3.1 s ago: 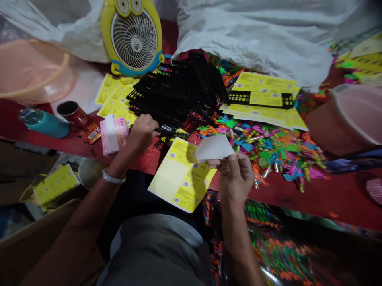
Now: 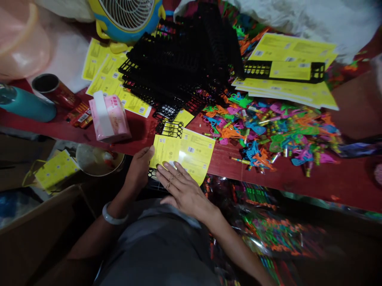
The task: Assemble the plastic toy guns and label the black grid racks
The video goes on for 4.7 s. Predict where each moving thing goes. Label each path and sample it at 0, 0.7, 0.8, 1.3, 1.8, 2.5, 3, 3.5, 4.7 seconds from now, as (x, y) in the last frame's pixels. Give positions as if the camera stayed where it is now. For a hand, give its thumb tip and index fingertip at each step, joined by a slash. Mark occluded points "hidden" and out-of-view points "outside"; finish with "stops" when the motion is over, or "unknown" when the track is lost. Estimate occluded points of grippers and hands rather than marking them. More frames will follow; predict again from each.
pale yellow sticker backing sheet: (188, 159) (183, 160) (182, 161) (184, 171) (178, 158) stops
black grid rack: (167, 153) (271, 57) stops
black grid rack: hidden hidden hidden hidden hidden hidden hidden (166, 48) (171, 142)
yellow label sticker: (165, 152) (271, 56) stops
yellow label sticker: hidden (177, 136) (178, 137) (187, 142) (232, 124) (210, 131) (213, 134) (229, 115) (173, 138)
left hand: (159, 145)/(161, 150) (166, 150)/(165, 150) (167, 149)/(167, 149) (171, 158)/(175, 159) (154, 127)/(154, 121) (154, 81)/(142, 80) (155, 71)/(163, 53) (159, 62)/(154, 53) (162, 130)/(171, 134)
right hand: (159, 200)/(154, 175) (180, 146)/(175, 139) (176, 149)/(172, 141) (182, 150)/(177, 152) (250, 126)/(250, 130) (225, 130)/(222, 134) (229, 133)/(227, 136) (250, 121)/(246, 124) (183, 156)/(178, 151)

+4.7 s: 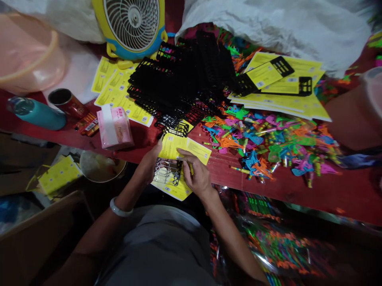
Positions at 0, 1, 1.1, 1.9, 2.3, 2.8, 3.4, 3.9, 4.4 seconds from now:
pale yellow sticker backing sheet: (181, 175) (181, 175) (181, 175) (181, 175) (181, 175) (181, 175) (181, 175) (186, 183) (186, 190)
black grid rack: (172, 151) (173, 153) (172, 149) (278, 58) stops
black grid rack: hidden hidden hidden (173, 112) (169, 104) (170, 117) (171, 138) (176, 138) (176, 139)
yellow label sticker: (174, 147) (174, 149) (173, 147) (278, 57) stops
yellow label sticker: (199, 152) (199, 152) (199, 152) (199, 152) (199, 152) (199, 152) (199, 152) (206, 180) (202, 189)
left hand: (164, 140)/(172, 143) (177, 155)/(178, 146) (176, 153)/(176, 143) unknown
right hand: (184, 165)/(179, 160) (177, 156)/(190, 133) (176, 160)/(188, 139) (182, 115)/(182, 101) (179, 99)/(173, 96) (183, 132)/(185, 130) (190, 153)/(188, 144) (191, 163)/(187, 157) (193, 173)/(189, 166)

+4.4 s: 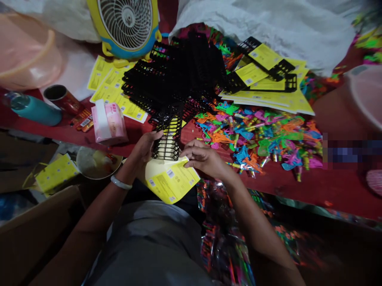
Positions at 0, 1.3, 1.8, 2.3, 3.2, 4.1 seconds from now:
pale yellow sticker backing sheet: (171, 176) (161, 166) stops
black grid rack: (168, 133) (166, 128) (166, 124) (172, 137) (173, 136) (174, 133)
yellow label sticker: (184, 173) (210, 185) (216, 156) (176, 132) (174, 134) (174, 136)
left hand: (167, 130)/(171, 134) (163, 128)/(162, 134) (163, 132)/(164, 134) (163, 131)/(166, 129) stops
right hand: (182, 165)/(180, 158) (229, 186)/(231, 189) (213, 141)/(223, 133) (175, 128)/(190, 119) (172, 131)/(185, 121) (175, 135)/(178, 129)

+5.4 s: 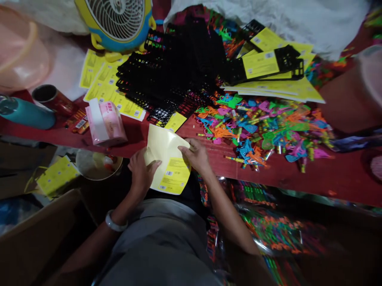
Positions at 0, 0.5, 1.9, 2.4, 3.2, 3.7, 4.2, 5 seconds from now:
pale yellow sticker backing sheet: (168, 159) (170, 165) (172, 161) (160, 151) stops
black grid rack: hidden hidden hidden hidden (158, 81) (168, 96) (178, 139) (180, 144)
yellow label sticker: (178, 170) (183, 168) (251, 149) (204, 145) (203, 142) (205, 126) (185, 136) (183, 141)
left hand: (157, 162)/(146, 149) (171, 157)/(170, 150) (165, 151)/(162, 149) (155, 85)/(161, 64) (161, 85)/(158, 67) (173, 67)/(183, 81) (165, 122)/(188, 130) (166, 125)/(188, 131)
right hand: (179, 144)/(182, 143) (190, 140)/(191, 139) (271, 137)/(262, 144) (218, 129)/(222, 130) (211, 125)/(215, 125) (208, 121)/(220, 114) (184, 134)/(201, 123) (186, 129)/(209, 112)

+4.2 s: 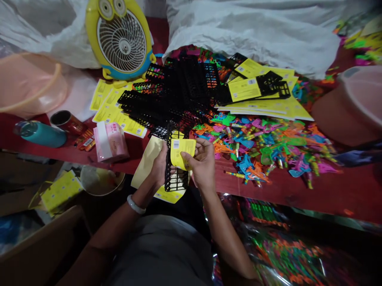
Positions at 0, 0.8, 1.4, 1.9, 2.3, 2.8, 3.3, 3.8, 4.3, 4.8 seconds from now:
pale yellow sticker backing sheet: (154, 168) (154, 168) (154, 168) (166, 170) (165, 162) (180, 156) (185, 155) (186, 154) (181, 157) (176, 162)
black grid rack: (177, 156) (179, 161) (172, 154) (255, 68) (234, 78) stops
yellow label sticker: (182, 153) (181, 158) (172, 152) (254, 69) (234, 78) stops
yellow label sticker: (169, 195) (169, 195) (169, 195) (169, 195) (169, 195) (169, 195) (169, 195) (170, 177) (168, 179) (213, 175)
left hand: (164, 140)/(186, 147) (165, 143)/(186, 148) (160, 139)/(178, 140) (157, 143)/(149, 134) (159, 154)/(155, 147) (153, 159)/(157, 159) (163, 161)/(166, 168) (164, 160)/(162, 171) (162, 159)/(156, 171) (149, 167)/(147, 175)
right hand: (181, 152)/(197, 141) (183, 147)/(204, 131) (166, 191)/(161, 171) (225, 106)/(227, 95) (179, 149)/(186, 154) (206, 139)/(207, 144) (215, 145)/(218, 146) (165, 166)/(162, 163) (166, 167)/(161, 167) (223, 158)/(226, 162)

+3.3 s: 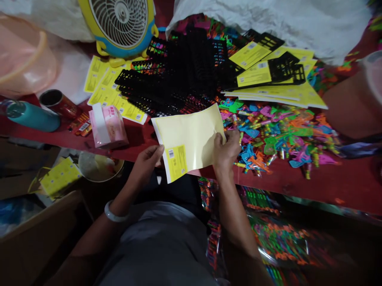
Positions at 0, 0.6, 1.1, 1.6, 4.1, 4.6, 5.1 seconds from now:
pale yellow sticker backing sheet: (189, 141) (190, 140) (186, 143) (177, 150) (181, 164) stops
black grid rack: hidden hidden hidden hidden (173, 157) (170, 152) (193, 126)
yellow label sticker: (177, 162) (170, 165) (166, 166) (214, 161) (174, 154) (173, 146) (165, 140)
left hand: (164, 147)/(167, 156) (165, 147)/(162, 158) (162, 146)/(157, 158) (148, 155)/(147, 163) unknown
right hand: (218, 133)/(221, 135) (166, 154)/(163, 150) (166, 155)/(161, 155) (230, 145)/(231, 149) (180, 133)/(180, 121) (162, 183)/(164, 149) (160, 177)/(161, 150)

